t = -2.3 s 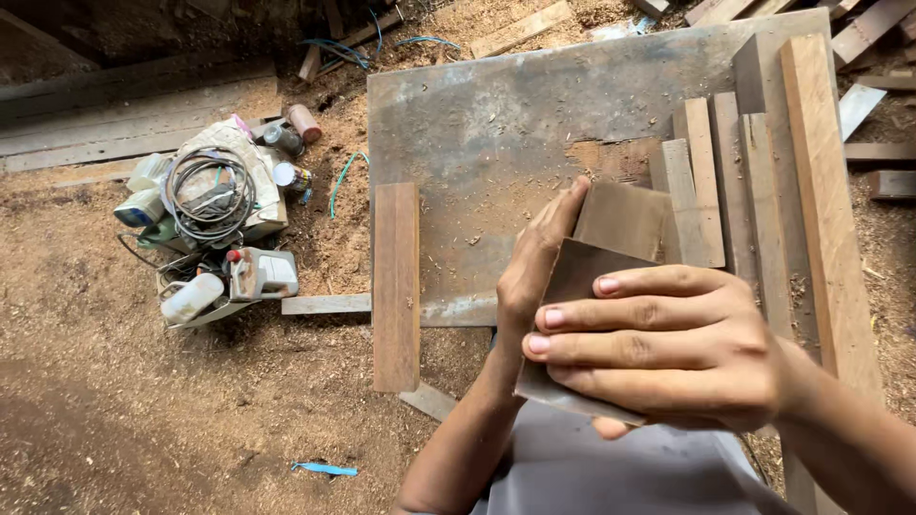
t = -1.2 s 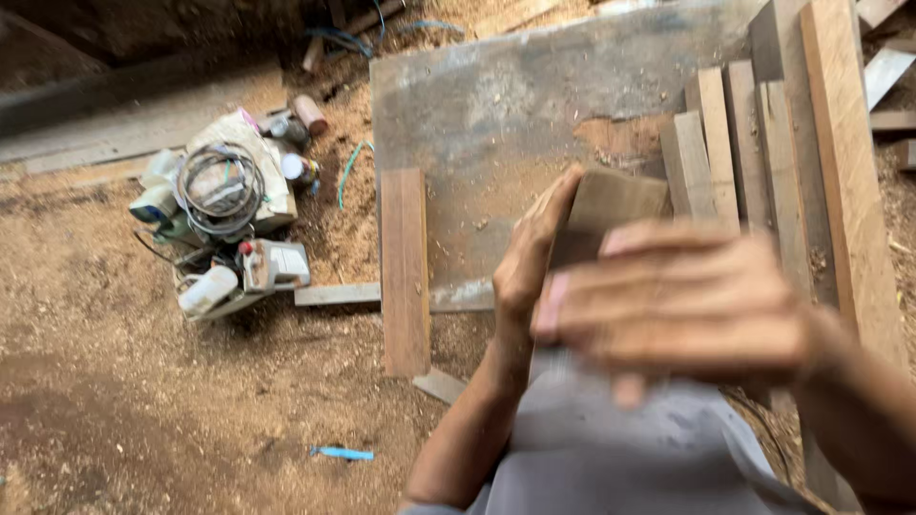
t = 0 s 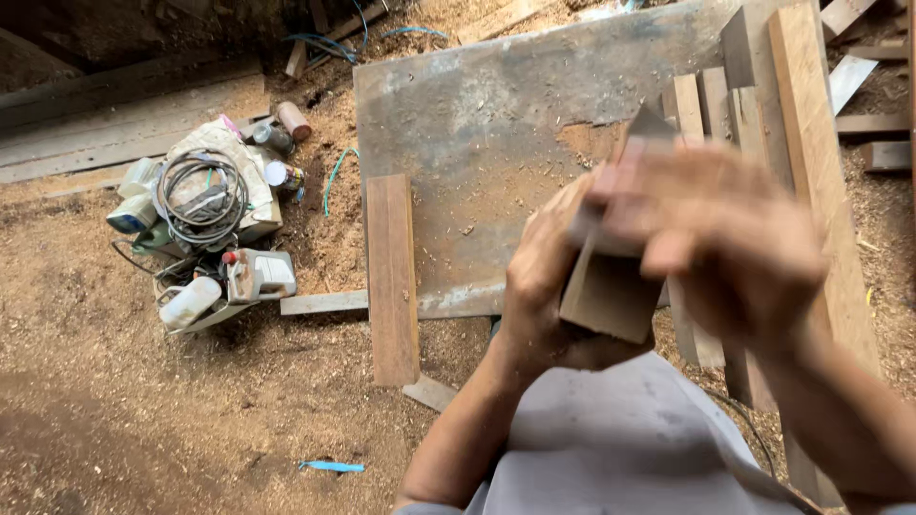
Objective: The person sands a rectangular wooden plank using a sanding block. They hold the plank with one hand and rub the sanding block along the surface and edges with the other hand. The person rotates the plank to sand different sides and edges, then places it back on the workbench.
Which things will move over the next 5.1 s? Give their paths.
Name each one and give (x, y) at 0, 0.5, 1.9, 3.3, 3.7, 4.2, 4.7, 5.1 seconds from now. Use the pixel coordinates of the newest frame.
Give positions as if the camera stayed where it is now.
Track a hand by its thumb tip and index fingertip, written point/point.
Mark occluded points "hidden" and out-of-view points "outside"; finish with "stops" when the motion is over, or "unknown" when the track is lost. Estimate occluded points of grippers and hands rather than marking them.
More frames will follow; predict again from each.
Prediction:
long wooden plank: (613, 290) (642, 216) (498, 272) (546, 247) (592, 224) (696, 225) (644, 242) (639, 228)
dark folded sandpaper: (630, 164) (598, 294) (587, 263) (590, 234) (658, 280) (557, 241) (515, 259) (500, 269)
left hand: (647, 307)/(602, 185) (645, 303)/(583, 181) (533, 304)/(466, 210) (583, 268)/(548, 200) (609, 300)/(543, 206) (565, 277)/(526, 234) (489, 294)/(476, 267) (470, 282)/(475, 257)
right hand: (643, 241)/(623, 231) (639, 418)/(595, 361) (603, 265)/(560, 238) (619, 272)/(582, 188) (687, 366)/(688, 194) (550, 270)/(556, 214) (512, 282)/(503, 261) (494, 293)/(483, 282)

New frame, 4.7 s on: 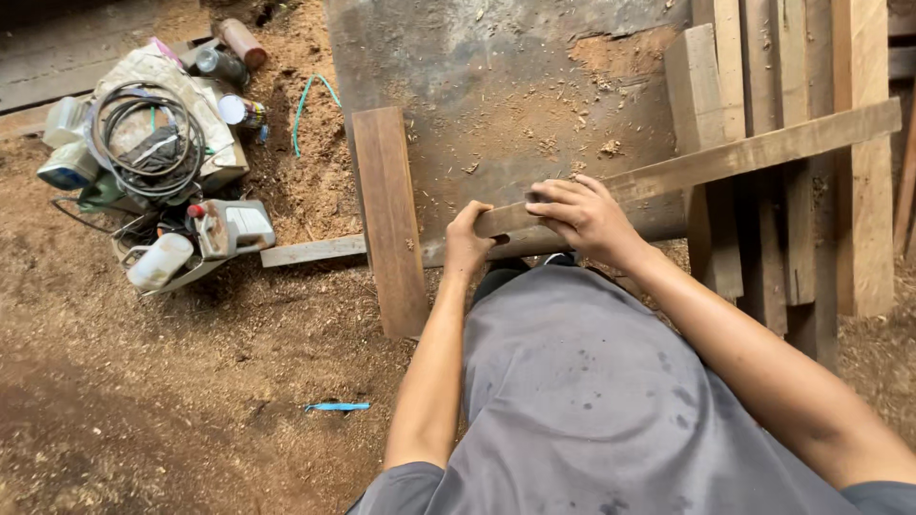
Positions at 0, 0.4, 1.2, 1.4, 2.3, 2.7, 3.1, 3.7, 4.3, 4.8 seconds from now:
long wooden plank: (690, 169) (678, 149) (691, 173) (698, 175) (690, 184) (681, 182) (681, 190) (651, 189) (679, 182) (676, 184)
dark folded sandpaper: (541, 202) (515, 207) (553, 203) (561, 205) (623, 198) (652, 196) (600, 203) (658, 179) (613, 194) (617, 190)
left hand: (506, 237)/(489, 209) (480, 223)/(483, 195) (518, 241)/(509, 189) (524, 234)/(526, 197) (527, 225)/(542, 191) (538, 226)/(545, 187) (538, 228)/(544, 190) (583, 221)/(585, 177) (597, 211)/(591, 178) (589, 213)/(585, 180)
right hand: (539, 227)/(527, 206) (510, 235)/(497, 224) (538, 223)/(541, 190) (540, 234)/(540, 192) (572, 198)/(589, 196) (632, 193)/(657, 187) (579, 211)/(598, 190) (630, 184)/(648, 166) (600, 202)/(611, 178) (608, 199)/(617, 170)

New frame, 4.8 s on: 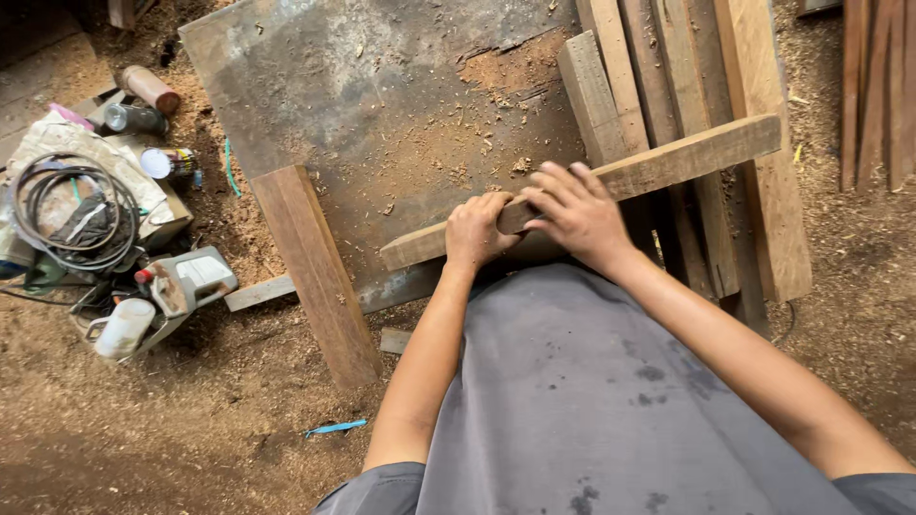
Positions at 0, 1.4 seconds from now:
long wooden plank: (601, 185) (573, 197)
dark folded sandpaper: (537, 210) (590, 178)
right hand: (529, 221)/(532, 189) (601, 196)/(581, 155)

